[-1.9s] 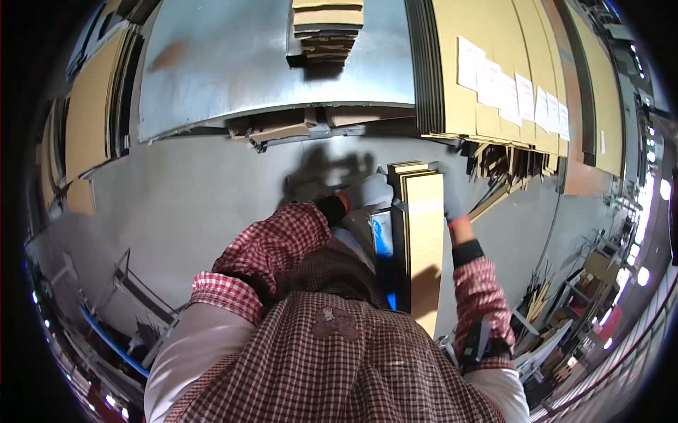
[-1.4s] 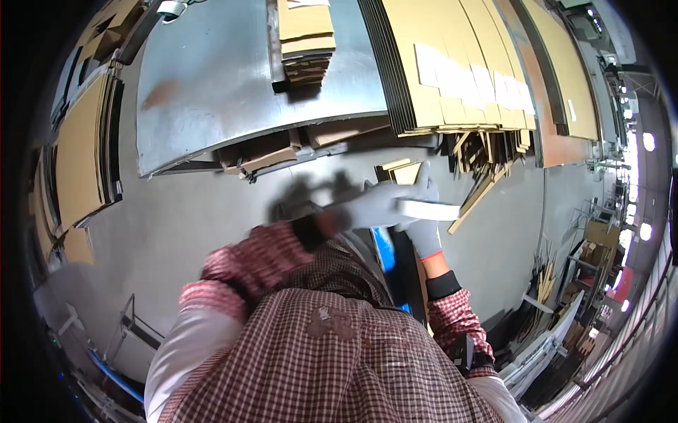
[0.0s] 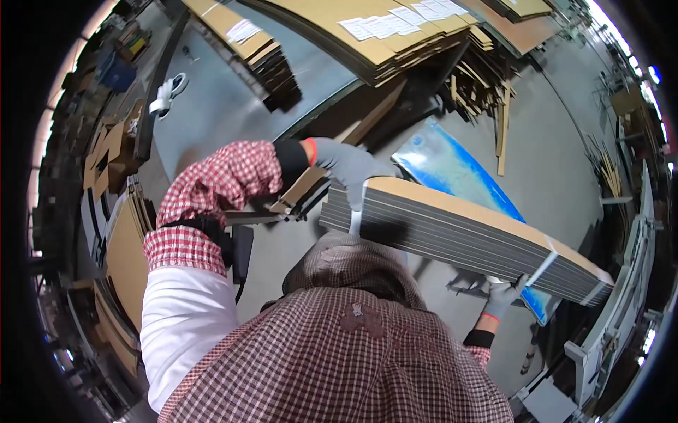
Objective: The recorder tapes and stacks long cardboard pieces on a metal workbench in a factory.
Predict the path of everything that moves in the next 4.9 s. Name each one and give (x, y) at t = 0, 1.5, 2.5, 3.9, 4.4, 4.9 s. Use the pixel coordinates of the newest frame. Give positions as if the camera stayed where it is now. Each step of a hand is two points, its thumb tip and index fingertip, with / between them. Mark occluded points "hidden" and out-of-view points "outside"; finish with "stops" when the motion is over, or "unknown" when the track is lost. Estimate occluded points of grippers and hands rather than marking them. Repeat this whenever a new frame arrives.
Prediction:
long cardboard strip bundle: (471, 235) (506, 91) (273, 18) (264, 30) stops
long cardboard strip bundle: (323, 26) (323, 26) (323, 26) (323, 26) (323, 26) outside
white tape roll: (498, 281) hidden hidden (454, 126) (438, 45) (368, 34)
left hand: (359, 209)/(395, 188) (510, 194)/(525, 179) (283, 142)/(277, 137) (339, 82)/(331, 76) (341, 66)/(331, 65) (357, 67)/(342, 68)

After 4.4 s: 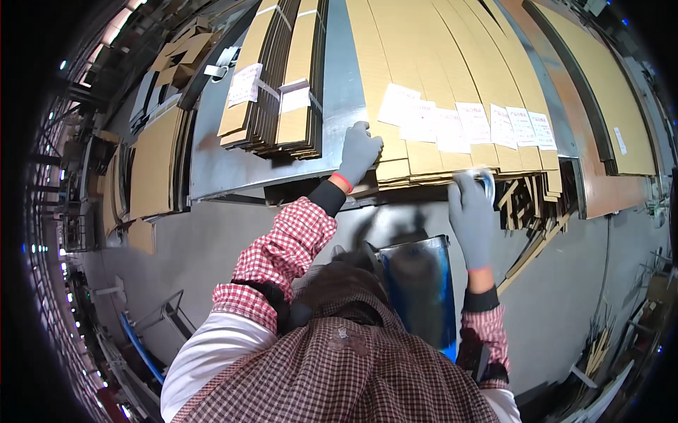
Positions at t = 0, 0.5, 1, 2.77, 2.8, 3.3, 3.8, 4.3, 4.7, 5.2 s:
long cardboard strip bundle: (374, 74) (381, 68) (387, 76) (360, 147) (360, 147) (360, 147) (366, 145) (385, 143) (398, 187) (370, 179)
white tape roll: (478, 187) (412, 127) (455, 132) (396, 262) (399, 261) (425, 255) (445, 250) (456, 221) (446, 276) (403, 238)
left hand: (375, 138)/(370, 129) (384, 153)/(375, 141) (397, 138)/(388, 136) (364, 261)/(390, 218) (353, 255)/(379, 215) (393, 239)/(400, 236) (417, 249)/(429, 236) (435, 241)/(432, 233) (412, 259)/(406, 226) (379, 239)/(379, 185)
right hand: (451, 191)/(454, 183) (396, 147)/(391, 140) (436, 144)/(433, 135) (401, 266)/(396, 256) (415, 261)/(407, 249) (419, 217)/(420, 210) (411, 246)/(439, 224) (452, 228)/(455, 225) (443, 273)/(442, 267) (413, 249)/(394, 230)

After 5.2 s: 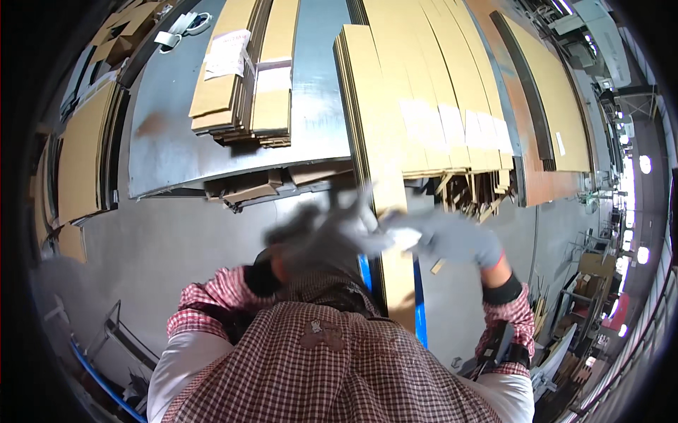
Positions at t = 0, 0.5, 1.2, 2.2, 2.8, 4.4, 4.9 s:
long cardboard strip bundle: (381, 174) (381, 174) (381, 174) (384, 214) (404, 299) (404, 299) (421, 288)
white tape roll: (400, 235) (411, 232) (421, 230) (416, 253) (395, 255) (437, 234) (422, 217)
left hand: (373, 237)/(369, 183) (366, 230)/(366, 220) (403, 235)/(409, 224) (391, 257)/(383, 235) (383, 285)/(379, 229) (417, 243)/(419, 235) (415, 236)/(412, 221)
right hand: (411, 245)/(391, 228) (392, 227)/(384, 216) (417, 244)/(426, 221) (410, 250)/(409, 246) (403, 286)/(371, 276) (431, 247)/(448, 225) (425, 222)/(421, 221)

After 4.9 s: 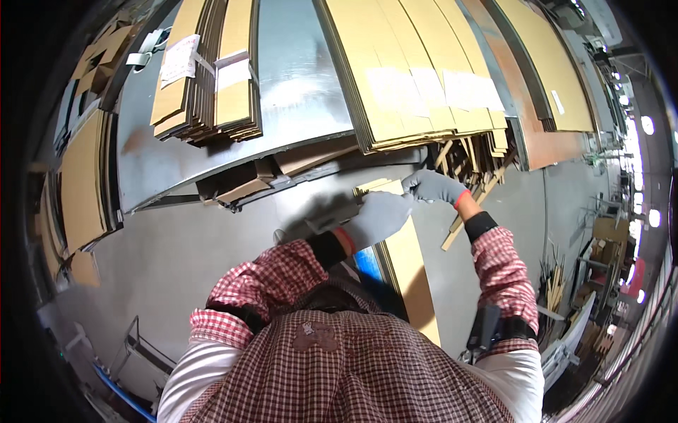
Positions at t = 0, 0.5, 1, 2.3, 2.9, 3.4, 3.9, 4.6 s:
long cardboard strip bundle: (405, 264) (416, 327) (387, 380) outside outside (235, 8) (223, 26) (223, 26)
long cardboard strip bundle: (369, 63) (369, 63) (369, 63) (369, 63) (369, 63) (369, 63) (369, 63) (375, 48)
white tape roll: (413, 188) (380, 365) hidden hidden hidden (296, 141) (410, 221) (428, 95)
left hand: (405, 208)/(399, 193) (353, 235)/(383, 231) (306, 288)/(323, 257) (295, 93)/(398, 92) outside (198, 96)/(212, 87) (338, 136)/(322, 104) (368, 109)/(357, 99)
right hand: (417, 193)/(412, 192) (392, 370)/(385, 348) (366, 341)/(372, 331) (598, 320)/(612, 295) (310, 175)/(336, 158) (258, 152)/(280, 132) (407, 219)/(410, 219) (407, 111)/(406, 106)

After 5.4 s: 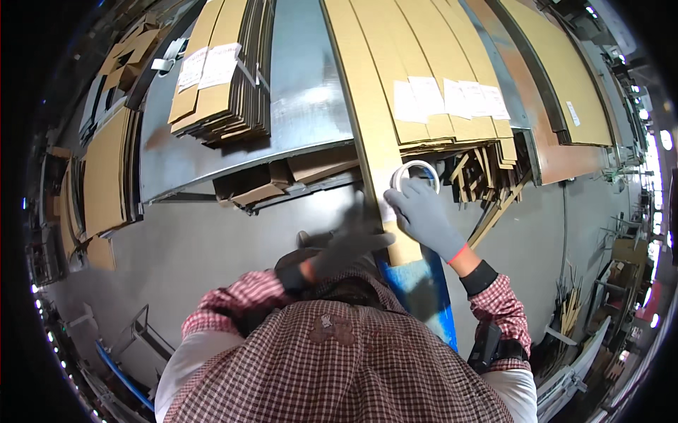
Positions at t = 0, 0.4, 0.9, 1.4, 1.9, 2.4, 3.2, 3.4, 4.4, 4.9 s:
long cardboard strip bundle: (373, 116) (356, 116) (356, 116) (356, 116) (375, 128) (377, 165) (377, 166) (378, 162) (409, 253) (381, 236)
white tape roll: (416, 181) (403, 234) (417, 219) (427, 207) (420, 183) (386, 244) (343, 213) (428, 193) (359, 221) (325, 234)
left hand: (383, 238)/(372, 202) (339, 241)/(349, 198) (362, 221)/(359, 220) (404, 210)/(409, 200) (393, 177)/(382, 166) (369, 251)/(375, 208) (347, 219)/(360, 213) (407, 209)/(411, 194) (399, 229)/(386, 211) (336, 232)/(339, 212)
right hand: (401, 211)/(391, 198) (417, 230)/(396, 218) (405, 183)/(411, 178) (421, 206)/(430, 184) (419, 183)/(420, 179) (400, 243)/(372, 230) (383, 223)/(410, 184) (390, 219)/(403, 187) (423, 221)/(422, 217) (435, 194)/(425, 187)

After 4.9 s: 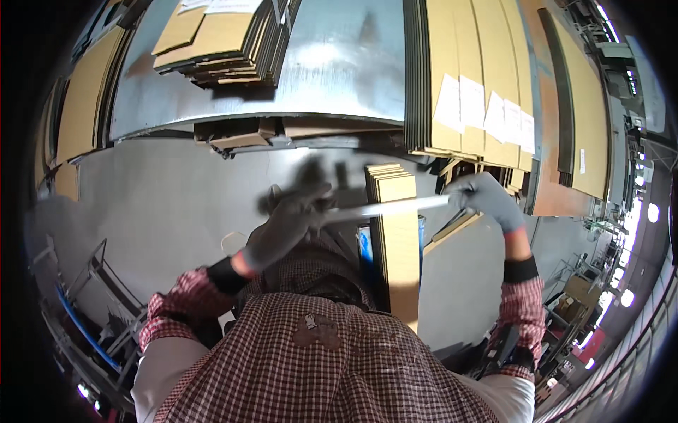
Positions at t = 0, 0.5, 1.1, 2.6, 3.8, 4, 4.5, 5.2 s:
long cardboard strip bundle: (397, 249) (397, 249) (397, 249) (324, 290) (480, 361) (491, 308) outside outside
white tape roll: (318, 219) (370, 221) (429, 223) (334, 289) hidden hidden (339, 148) (334, 111)
left hand: (332, 221)/(338, 197) (352, 209)/(356, 204) (410, 225)/(414, 214) (303, 254)/(320, 240) (425, 332)/(447, 319) (430, 188)/(473, 204) (194, 78)/(201, 79) (218, 101)/(223, 90)
right hand: (444, 206)/(434, 194) (389, 212)/(411, 179) (429, 238)/(438, 219) (303, 279)/(322, 261) outside (466, 405)/(480, 417) (296, 121)/(335, 117) (305, 114)/(320, 92)

